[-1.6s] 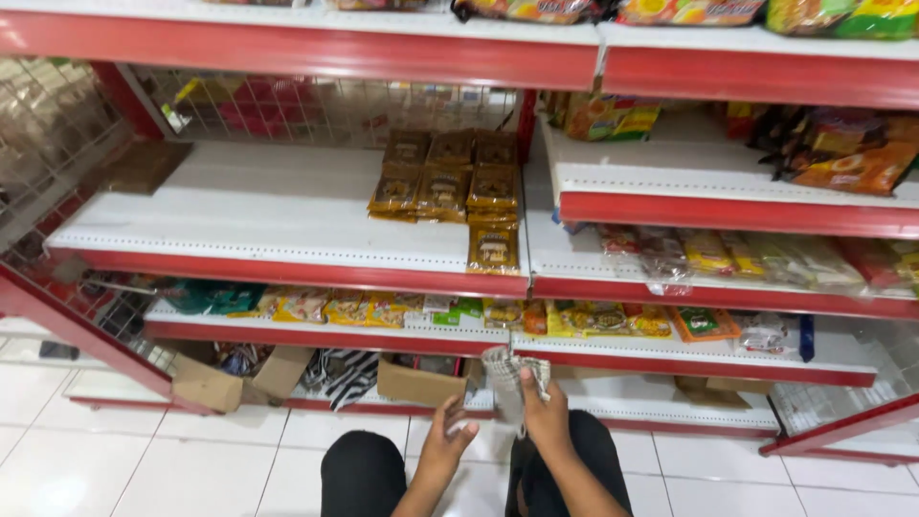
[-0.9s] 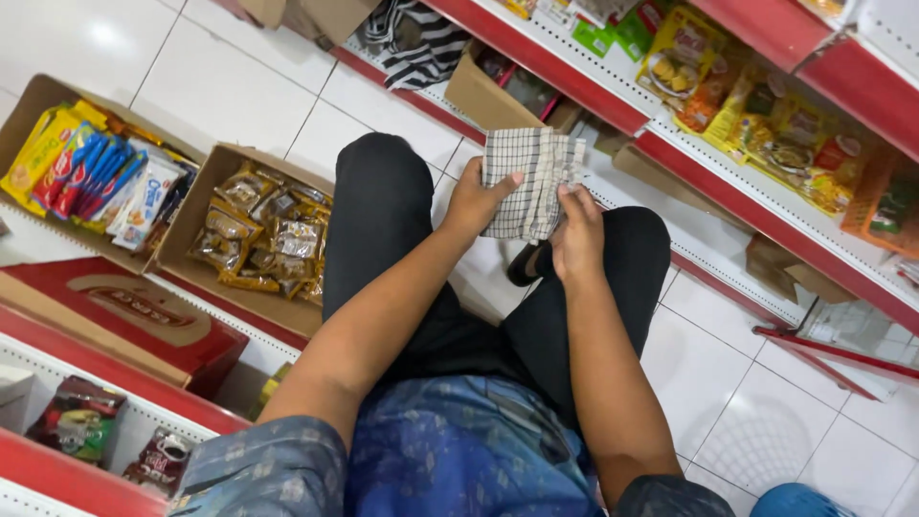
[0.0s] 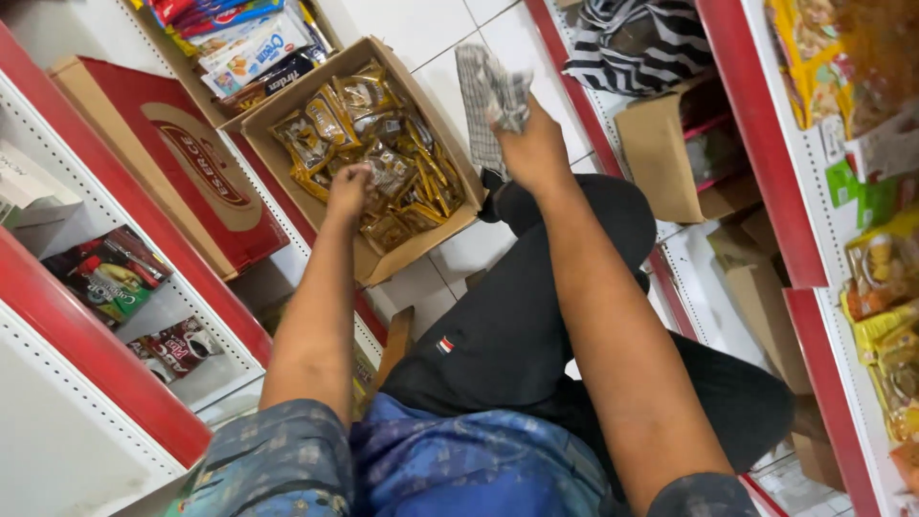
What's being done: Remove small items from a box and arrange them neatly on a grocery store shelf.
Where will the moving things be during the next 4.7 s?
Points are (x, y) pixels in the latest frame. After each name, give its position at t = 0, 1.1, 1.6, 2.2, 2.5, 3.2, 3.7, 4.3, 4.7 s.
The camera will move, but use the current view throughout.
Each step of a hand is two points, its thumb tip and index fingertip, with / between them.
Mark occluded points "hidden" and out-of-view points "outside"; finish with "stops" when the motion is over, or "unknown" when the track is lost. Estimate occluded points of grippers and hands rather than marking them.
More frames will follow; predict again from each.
checkered cloth: (491, 103) (535, 107) (777, 317) (753, 453) (766, 409) outside outside outside outside
gold and brown sachet: hidden (430, 185) (673, 339) (664, 329) (661, 376) outside outside outside outside
left hand: (367, 170)/(369, 170) (431, 187)/(416, 162) (698, 303)/(710, 314) (705, 305)/(709, 319) (740, 348)/(763, 374) outside outside outside outside
right hand: (494, 120)/(509, 97) (533, 128)/(552, 113) (758, 346)/(813, 312) (747, 451)/(727, 442) (743, 421)/(780, 395) outside outside outside outside

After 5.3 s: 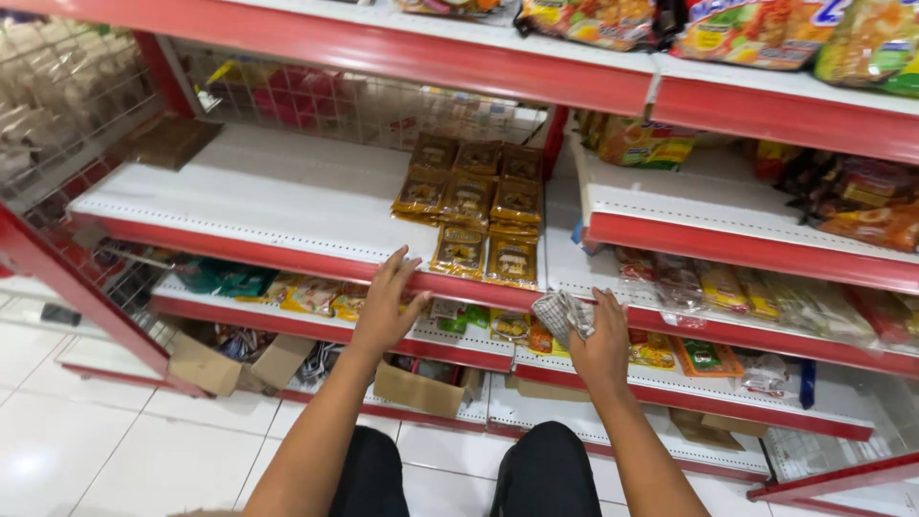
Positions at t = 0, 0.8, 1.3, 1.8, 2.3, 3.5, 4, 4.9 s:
checkered cloth: (561, 314) (227, 498) outside outside (269, 452) (414, 472) outside (568, 302)
gold and brown sachet: hidden hidden hidden outside outside hidden (409, 446) (458, 255)
left hand: (427, 295)/(413, 259) outside outside outside outside (413, 463)/(442, 456) (390, 424)/(393, 419) (450, 255)/(437, 244)
right hand: (566, 326)/(586, 296) (249, 491)/(237, 479) outside outside (277, 462)/(288, 461) (415, 497)/(412, 457) (443, 495)/(445, 472) (577, 272)/(596, 276)

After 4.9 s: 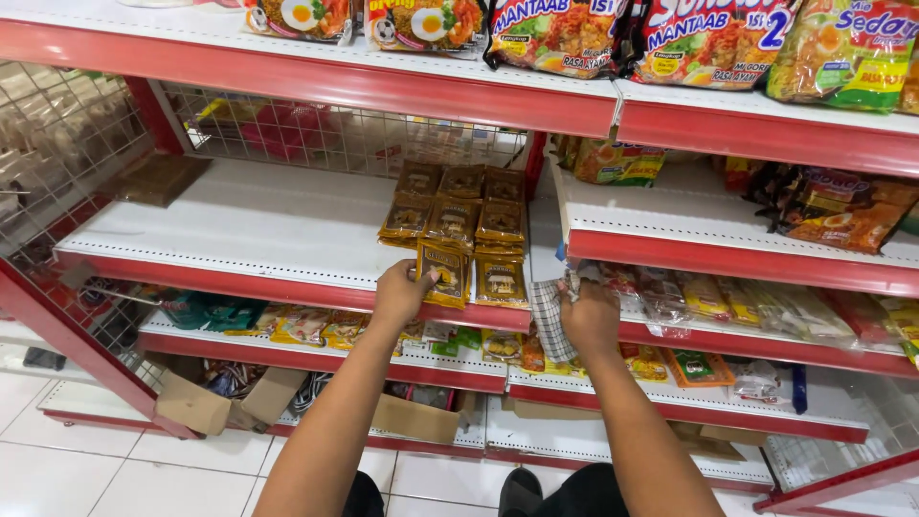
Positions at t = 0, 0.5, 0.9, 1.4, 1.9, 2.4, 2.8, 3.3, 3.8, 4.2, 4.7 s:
checkered cloth: (551, 316) (549, 321) (550, 323) (550, 325) (550, 327) (544, 361) (513, 337) (506, 336) (504, 334) (491, 358) outside
left hand: (436, 274)/(423, 265) (450, 276)/(433, 255) (478, 292)/(456, 261) (475, 285)/(456, 257) (415, 310)/(413, 300) (433, 388)/(433, 377) (467, 310)/(453, 270) (462, 302)/(457, 263) (467, 309)/(457, 262) (451, 350)/(431, 308) (294, 512)/(285, 498)
right hand: (559, 287)/(577, 290) (559, 289)/(577, 297) (558, 291)/(577, 293) (557, 292)/(579, 292) (558, 295)/(580, 301) (556, 344)/(569, 344) (510, 331)/(515, 286) (489, 315)/(496, 280) (491, 317)/(497, 280) (484, 335)/(507, 319) outside/(307, 502)

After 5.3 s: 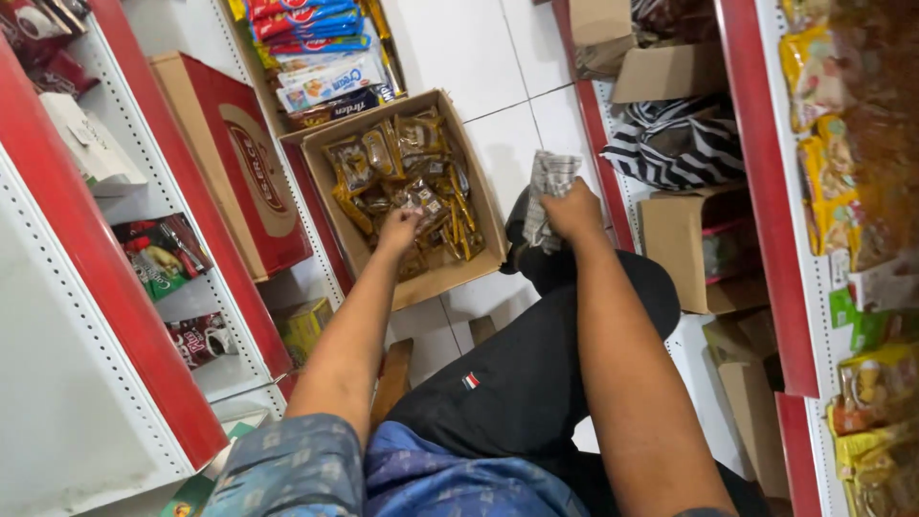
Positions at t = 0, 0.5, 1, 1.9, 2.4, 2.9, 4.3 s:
checkered cloth: (549, 194) (517, 191) (529, 193) (606, 253) (716, 363) (669, 385) outside
gold and brown sachet: (419, 205) (410, 196) (422, 222) (509, 246) (624, 278) (581, 374) outside
left hand: (421, 210)/(419, 213) (417, 208)/(411, 209) (424, 235)/(412, 221) (557, 209)/(600, 217) (632, 255)/(674, 247) (654, 250)/(708, 297) outside
right hand: (538, 203)/(559, 192) (519, 195)/(530, 178) (534, 196)/(542, 183) (579, 304)/(578, 242) (725, 380)/(728, 361) (634, 412)/(640, 376) outside

